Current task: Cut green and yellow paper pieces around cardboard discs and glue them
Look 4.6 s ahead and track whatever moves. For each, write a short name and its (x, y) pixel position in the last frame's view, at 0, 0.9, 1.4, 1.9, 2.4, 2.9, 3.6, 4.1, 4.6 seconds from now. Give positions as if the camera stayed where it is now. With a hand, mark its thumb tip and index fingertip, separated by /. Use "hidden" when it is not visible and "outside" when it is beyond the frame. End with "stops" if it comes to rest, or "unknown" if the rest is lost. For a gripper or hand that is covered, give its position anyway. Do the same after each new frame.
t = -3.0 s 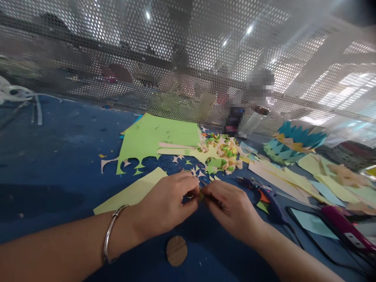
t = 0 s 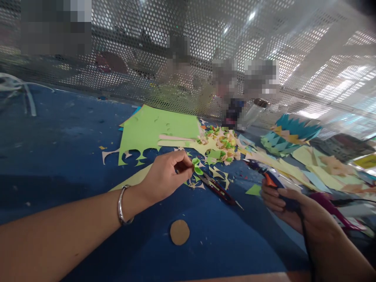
small folded green paper flower: (197, 166) (202, 172) (202, 172) (202, 171) (203, 175) (202, 176) (202, 176) (195, 159) (193, 153)
blue hot glue gun: (269, 177) hidden (269, 173) (246, 181) (249, 186) (249, 186) (249, 186) hidden hidden
left hand: (191, 170)/(191, 172) (195, 176)/(197, 179) (196, 175)/(196, 179) (194, 176)/(195, 178) (194, 177)/(196, 179) (193, 177)/(195, 181) (195, 177)/(196, 180) (193, 163)/(191, 162) (189, 159)/(188, 157)
right hand: (277, 185)/(275, 191) (282, 184)/(272, 188) (274, 188)/(266, 193) (238, 194)/(244, 206) (237, 198)/(232, 196) (236, 197)/(238, 204) (237, 196)/(236, 200) unknown

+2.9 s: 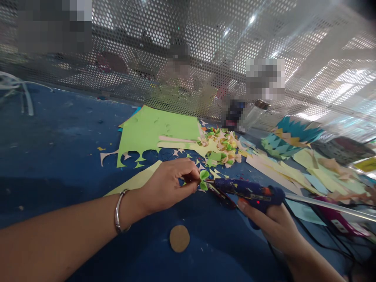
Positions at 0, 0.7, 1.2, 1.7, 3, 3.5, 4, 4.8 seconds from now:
small folded green paper flower: (203, 180) (203, 180) (196, 162) (194, 156) (193, 155) (194, 158) (195, 159) (202, 168)
blue hot glue gun: (254, 193) (253, 192) hidden hidden hidden (261, 184) stops
left hand: (194, 181)/(196, 185) (196, 181)/(197, 184) (194, 166)/(192, 165) (190, 162)/(189, 160) (188, 159)/(187, 156) (189, 161)/(188, 159) (190, 162)/(189, 159) (195, 172)/(197, 172)

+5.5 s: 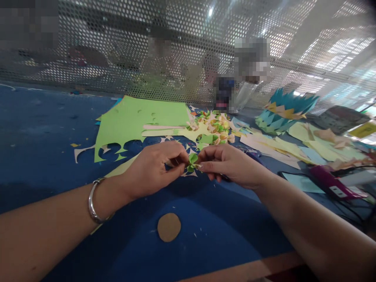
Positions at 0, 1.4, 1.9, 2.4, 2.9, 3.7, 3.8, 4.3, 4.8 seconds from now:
small folded green paper flower: (193, 162) (189, 161) (190, 162) (186, 152) (193, 148) hidden hidden hidden hidden
brown cardboard disc: (168, 161) (168, 161) (168, 161) (168, 161) (168, 161) (168, 161) (169, 162) (174, 155) (176, 173)
tiny pale paper strip: (198, 165) (194, 159) (195, 160) (193, 152) hidden hidden hidden hidden hidden
left hand: (182, 164)/(187, 166) (181, 163)/(185, 165) (181, 165)/(185, 166) (181, 156)/(183, 156) (184, 164)/(185, 164) (158, 144)/(164, 129) (161, 150)/(166, 134) (175, 161)/(178, 142) (140, 134)/(138, 124)
right hand: (197, 169)/(198, 169) (192, 164)/(196, 163) (193, 165)/(196, 166) (191, 161)/(194, 159) (201, 156)/(203, 161) (191, 148)/(192, 150) (182, 160)/(181, 159) (183, 166)/(179, 156) (182, 172)/(185, 169)

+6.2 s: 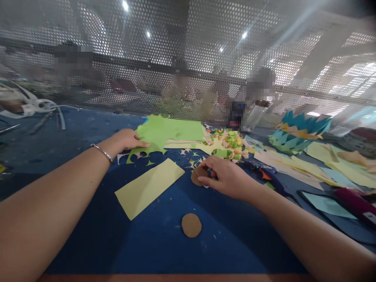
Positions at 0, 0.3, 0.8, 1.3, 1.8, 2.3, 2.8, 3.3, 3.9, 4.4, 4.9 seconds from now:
brown cardboard disc: (199, 176) (200, 177) (199, 178) (208, 160) (212, 153) (216, 147) (205, 157) (205, 153) (204, 151) (196, 148) (196, 147)
green paper sheet with round cutouts: (164, 132) (165, 132) (163, 133) (178, 140) (189, 129) (191, 133) (173, 134) (173, 132) (174, 128) (171, 135) (173, 136)
left hand: (150, 146)/(139, 143) (150, 146)/(137, 135) (149, 144)/(141, 144) (164, 141)/(159, 139) (168, 126)/(165, 121) (213, 169)/(202, 180) (195, 137)/(200, 142) unknown
right hand: (203, 178)/(206, 175) (203, 175)/(204, 176) (202, 176)/(203, 176) (213, 155)/(214, 158) (216, 148)/(217, 150) (223, 142)/(223, 146) (212, 150)/(213, 154) (212, 147)/(213, 150) (203, 161)/(209, 145) (231, 168)/(234, 172) (233, 173)/(234, 176)

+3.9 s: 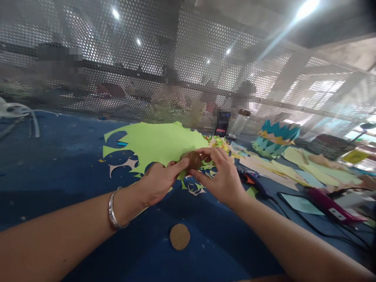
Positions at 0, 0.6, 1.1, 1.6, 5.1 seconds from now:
dark red-handled scissors: (219, 188) (219, 188) (217, 180) (205, 178) (200, 159)
brown cardboard disc: (192, 161) (184, 158) (184, 157) (187, 159) (185, 156)
left hand: (190, 158)/(181, 173) (185, 157)/(175, 163) (185, 157)/(181, 160) (191, 157)/(190, 158) (187, 156)/(180, 162)
right hand: (191, 170)/(197, 154) (218, 175)/(222, 179) (221, 180)/(222, 183) (199, 171)/(205, 174) (204, 155)/(202, 169)

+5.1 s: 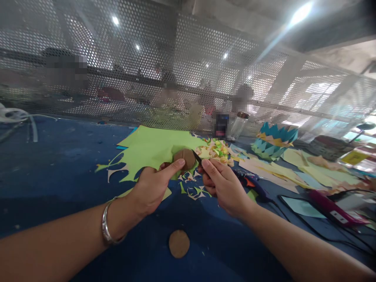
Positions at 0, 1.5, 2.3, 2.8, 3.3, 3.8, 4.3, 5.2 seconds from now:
brown cardboard disc: (184, 160) (181, 162) (179, 161) (181, 163) (182, 163) (184, 163) (184, 165) (184, 169)
green paper sheet with round cutouts: (154, 152) (167, 131) (168, 121) (177, 118) (180, 132) (182, 126) (185, 121) (190, 123)
left hand: (186, 160)/(179, 166) (185, 160)/(184, 161) (184, 160)/(178, 140) (185, 161)/(179, 140) (185, 160)/(180, 146) (187, 163)/(184, 151) (189, 163)/(183, 142) (187, 166)/(189, 161)
right hand: (203, 159)/(201, 173) (202, 161)/(202, 176) (200, 162)/(201, 178) (201, 163)/(201, 178) (203, 163)/(202, 178) (204, 162)/(202, 177) (203, 164)/(204, 179) (201, 166)/(207, 180)

